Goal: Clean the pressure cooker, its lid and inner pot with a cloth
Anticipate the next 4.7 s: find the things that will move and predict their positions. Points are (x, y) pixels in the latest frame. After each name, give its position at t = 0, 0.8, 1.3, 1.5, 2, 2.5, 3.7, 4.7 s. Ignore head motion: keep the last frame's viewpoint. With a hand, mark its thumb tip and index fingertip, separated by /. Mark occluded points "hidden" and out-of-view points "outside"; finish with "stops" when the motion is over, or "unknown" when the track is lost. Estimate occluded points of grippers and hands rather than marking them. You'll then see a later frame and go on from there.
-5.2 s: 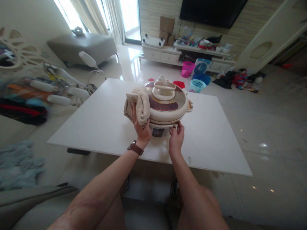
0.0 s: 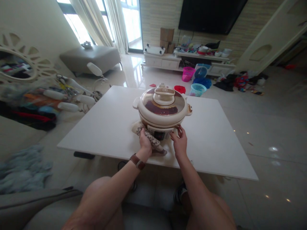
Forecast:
beige cloth with brown trim: (149, 138) (140, 126) stops
left hand: (142, 129)/(146, 126) (141, 122)/(142, 118) stops
right hand: (171, 132)/(178, 124) (169, 133)/(177, 126) (168, 134)/(177, 126) (168, 134)/(177, 127) (168, 135)/(177, 127) (168, 136)/(176, 127) (168, 136)/(177, 126) (168, 138)/(180, 126)

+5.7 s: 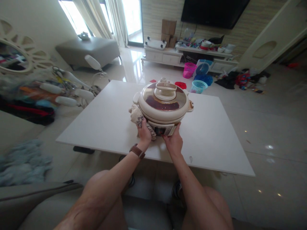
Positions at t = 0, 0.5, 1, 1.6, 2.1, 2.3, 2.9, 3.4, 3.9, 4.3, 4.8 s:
beige cloth with brown trim: (140, 119) (140, 119) (140, 119) (133, 103) (152, 103) (142, 102) (136, 107) (147, 105) (137, 118) (143, 126) (136, 118)

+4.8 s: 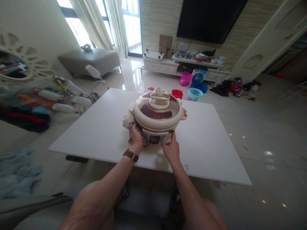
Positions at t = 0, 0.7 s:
beige cloth with brown trim: (131, 126) (136, 131)
left hand: (134, 124)/(137, 122) (140, 132)/(140, 130)
right hand: (163, 143)/(174, 130) (163, 137)/(172, 130)

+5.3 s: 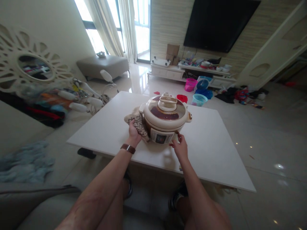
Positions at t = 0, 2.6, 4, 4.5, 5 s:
beige cloth with brown trim: (137, 123) (182, 113) (180, 140) (177, 142) (175, 142)
left hand: (135, 120)/(140, 117) (154, 128)/(154, 116) (150, 129)/(149, 111) (153, 130)/(149, 113) (152, 131)/(150, 113)
right hand: (173, 141)/(175, 135) (177, 127)/(179, 118) (182, 135)/(180, 134) (180, 136)/(178, 136) (178, 138)/(176, 137)

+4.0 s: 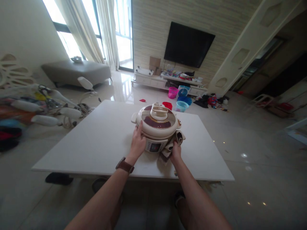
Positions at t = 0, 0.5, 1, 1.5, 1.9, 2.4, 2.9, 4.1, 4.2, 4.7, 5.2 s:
left hand: (144, 138)/(142, 121) (146, 139)/(142, 122) (146, 140)/(142, 122) (146, 140)/(142, 122) (146, 140)/(142, 122) (146, 140)/(141, 122) (147, 140)/(142, 122) (148, 142)/(142, 122) stops
right hand: (174, 141)/(171, 140) (173, 142)/(170, 142) (170, 144)/(168, 143) (172, 142)/(170, 141) (170, 145)/(169, 143) stops

